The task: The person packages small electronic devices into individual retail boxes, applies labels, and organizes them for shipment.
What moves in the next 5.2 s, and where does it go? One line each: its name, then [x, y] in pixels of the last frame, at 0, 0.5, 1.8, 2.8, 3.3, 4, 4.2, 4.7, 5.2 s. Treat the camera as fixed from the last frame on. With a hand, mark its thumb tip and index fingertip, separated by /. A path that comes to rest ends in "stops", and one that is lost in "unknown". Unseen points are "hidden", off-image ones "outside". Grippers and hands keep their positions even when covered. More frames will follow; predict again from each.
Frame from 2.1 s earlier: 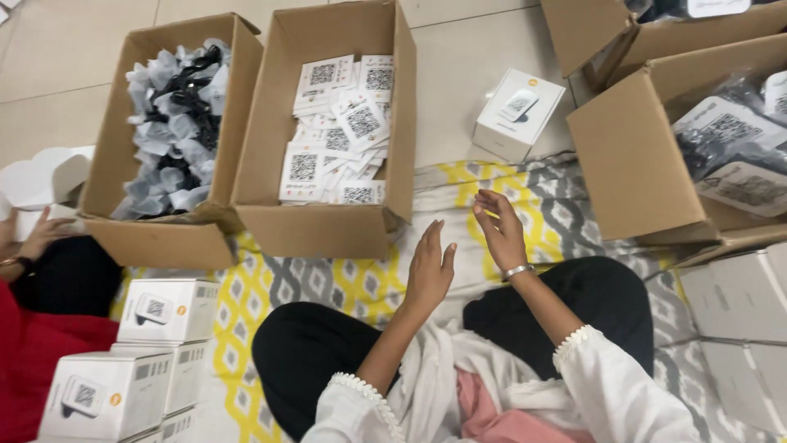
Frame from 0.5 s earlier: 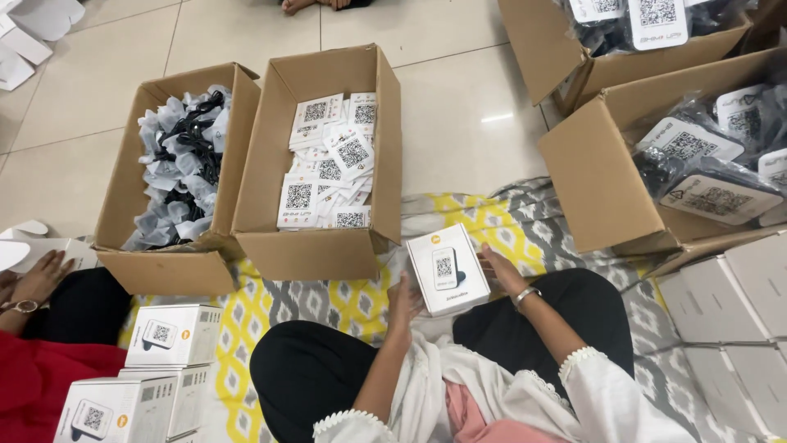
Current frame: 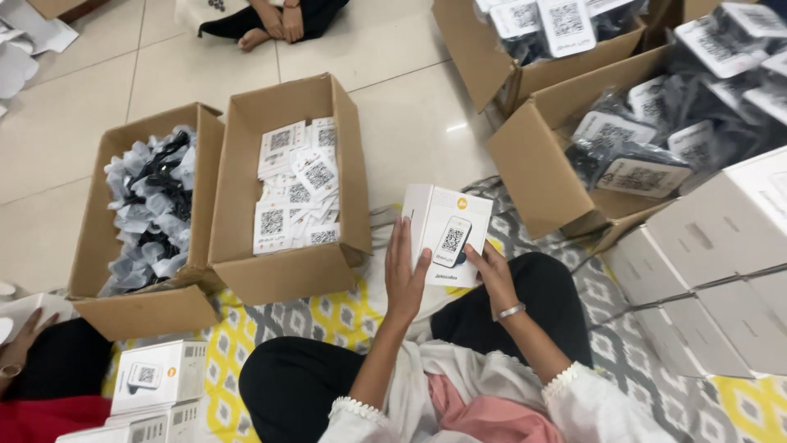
white JioVoiceBox retail box: [445, 235] outside hidden hidden hidden hidden hidden hidden hidden
white JioVoiceBox retail box: [157, 375] [157, 375] [157, 375] [169, 356] [238, 324] [404, 255] [427, 265] [415, 268] [420, 267]
left hand: [428, 250]/[404, 219] [748, 127]/[753, 107] [388, 256]/[384, 244] [157, 335]/[121, 360] [203, 320]/[202, 319] [407, 278]/[357, 248] [426, 294]/[425, 294] [402, 304]/[413, 304] [406, 291]/[413, 302]
right hand: [469, 249]/[463, 243] outside [419, 284]/[415, 262] [230, 331]/[259, 320] [233, 304]/[287, 286] [444, 257]/[438, 238] [449, 273]/[472, 238] [366, 305]/[357, 258] [430, 320]/[429, 264]

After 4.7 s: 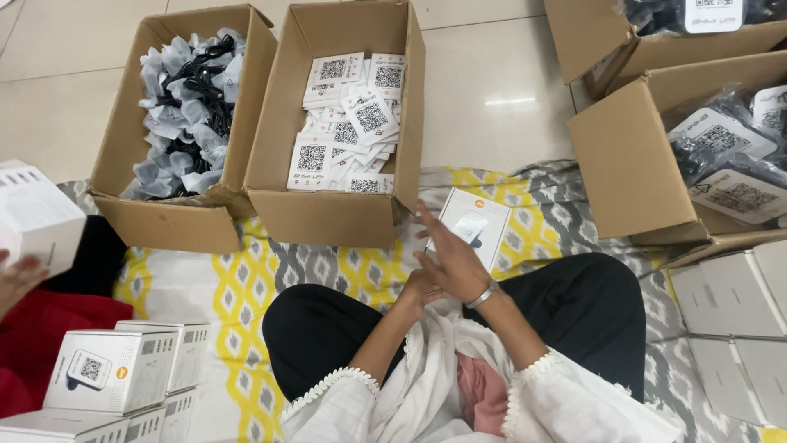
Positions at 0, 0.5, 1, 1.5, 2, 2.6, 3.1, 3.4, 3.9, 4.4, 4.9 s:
white JioVoiceBox retail box: [469, 234] [474, 234] [487, 235] [479, 240] [467, 249] [449, 250] [448, 245] [447, 245] [449, 246] [452, 241] [447, 231]
left hand: [435, 267]/[445, 269] [448, 255]/[449, 267] [436, 259]/[457, 267] [489, 288]/[476, 255] [482, 286]/[455, 266] [461, 299]/[450, 264] [453, 298]/[448, 279] [454, 295]/[449, 275] [453, 296]/[449, 273] [509, 280]/[490, 261] [694, 168]/[689, 163]
right hand: [415, 262]/[416, 211] [471, 290]/[485, 232] [490, 267]/[505, 226] [502, 265]/[494, 242] [489, 260]/[490, 260] [581, 116]/[585, 98] [472, 276]/[457, 259] [471, 279]/[456, 264] [469, 277]/[456, 259] [543, 228]/[539, 214] [676, 177]/[666, 194]

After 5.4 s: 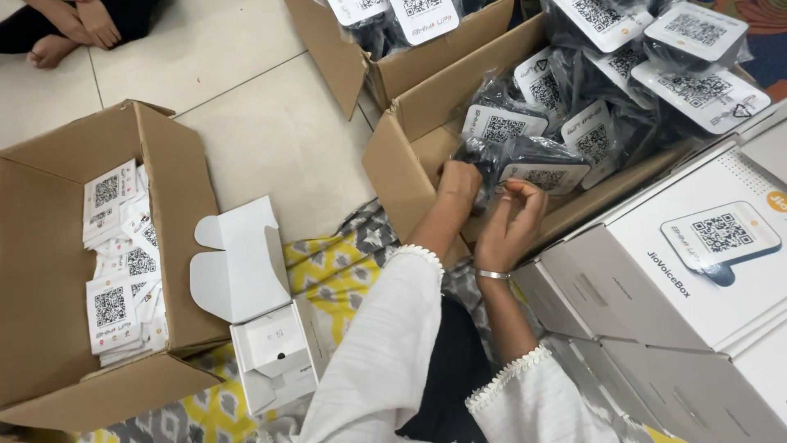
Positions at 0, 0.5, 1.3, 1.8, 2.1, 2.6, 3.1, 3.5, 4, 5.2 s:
white JioVoiceBox retail box: [277, 351] [277, 351] [277, 351] [277, 351] [276, 349] [277, 358] [264, 366] [265, 360] [278, 353] [236, 371]
plastic-wrapped QR speaker device: [482, 160] [460, 183] [316, 356] [296, 339] [281, 352] [280, 362] [262, 372] [258, 369] [269, 362] [204, 413]
left hand: [467, 193]/[463, 188] [380, 221]/[379, 188] [285, 360]/[280, 335] [281, 361]/[274, 339] [282, 385]/[261, 350] [263, 395]/[256, 350] [246, 387]/[252, 363] [274, 383]/[254, 359] [295, 384]/[267, 351] [145, 355]/[142, 349]
right hand: [510, 196]/[514, 188] [489, 228]/[507, 206] [325, 386]/[313, 408] [288, 362]/[286, 374] [314, 371]/[308, 379] [347, 365]/[349, 360] [304, 384]/[297, 366] [299, 401]/[287, 364] [306, 398]/[295, 359] [202, 314]/[198, 303]

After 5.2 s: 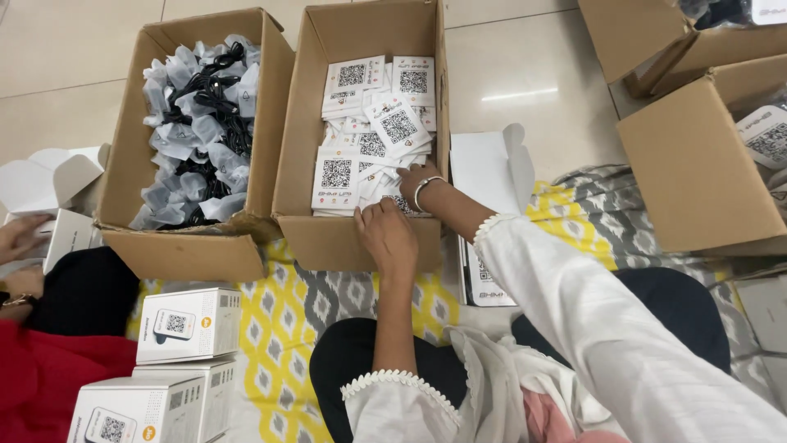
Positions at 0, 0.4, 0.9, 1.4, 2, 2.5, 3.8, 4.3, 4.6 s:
white JioVoiceBox retail box: [489, 258] [489, 258] [489, 258] [489, 258] [486, 259] [484, 259] [499, 259] [515, 266] [524, 270]
white QR code card: hidden hidden [380, 175] [473, 206] [503, 271] [499, 273] [537, 275] [543, 284] [543, 284]
left hand: [397, 209]/[392, 204] [395, 208]/[392, 204] [397, 210]/[389, 194] [446, 202]/[416, 180] [477, 265]/[463, 251] [472, 240]/[450, 225] [478, 239]/[465, 222] [479, 280]/[469, 234] [473, 286]/[477, 234]
right hand: [414, 201]/[407, 191] [399, 191]/[396, 176] [388, 164]/[380, 153] [490, 226]/[495, 214] [489, 280]/[508, 242] [489, 278]/[506, 240] [519, 282]/[518, 240] [568, 275]/[557, 272] [579, 258]/[574, 248]

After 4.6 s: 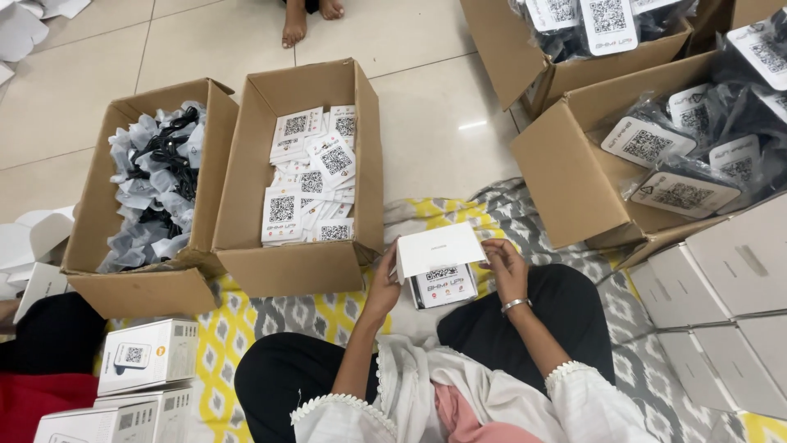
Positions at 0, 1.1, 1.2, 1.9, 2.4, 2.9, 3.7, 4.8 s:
white JioVoiceBox retail box: [440, 266] [441, 283] [439, 280] [429, 255] [430, 255] [423, 242] [423, 229] [740, 235]
left hand: [400, 286]/[398, 238] [423, 281]/[406, 264] [422, 277]/[404, 261] [411, 275]/[393, 258] [394, 256]/[397, 236] [387, 220]/[399, 211] [397, 218]/[403, 206] [662, 232]/[652, 174]
right hand: [492, 251]/[486, 242] [453, 271]/[465, 254] [450, 266]/[465, 250] [466, 261]/[463, 245] [469, 252]/[465, 239] [455, 217]/[448, 211] [444, 225]/[455, 196] [758, 317]/[782, 282]

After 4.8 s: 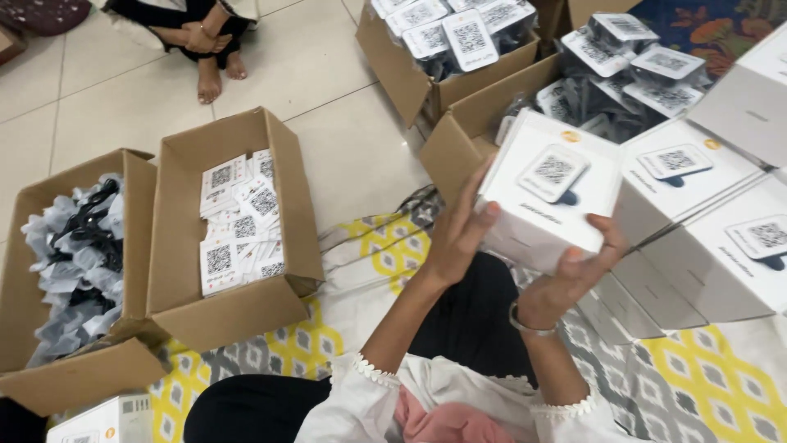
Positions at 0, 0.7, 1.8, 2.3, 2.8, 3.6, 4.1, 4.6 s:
white JioVoiceBox retail box: [550, 191] outside hidden hidden hidden hidden hidden hidden
white JioVoiceBox retail box: [105, 423] [105, 423] [105, 423] [71, 439] [163, 383] [302, 261] [356, 276] [347, 278]
left hand: [494, 201]/[488, 158] outside [175, 353]/[152, 348] [83, 418]/[47, 442] [106, 389]/[125, 403] [274, 288]/[261, 262] [350, 298]/[362, 310] [337, 299]/[343, 301]
right hand: [575, 250]/[593, 220] outside [182, 385]/[166, 360] [143, 404]/[163, 402] [167, 368]/[191, 374] [348, 261]/[358, 242] [381, 265]/[394, 236] [385, 272]/[376, 251]

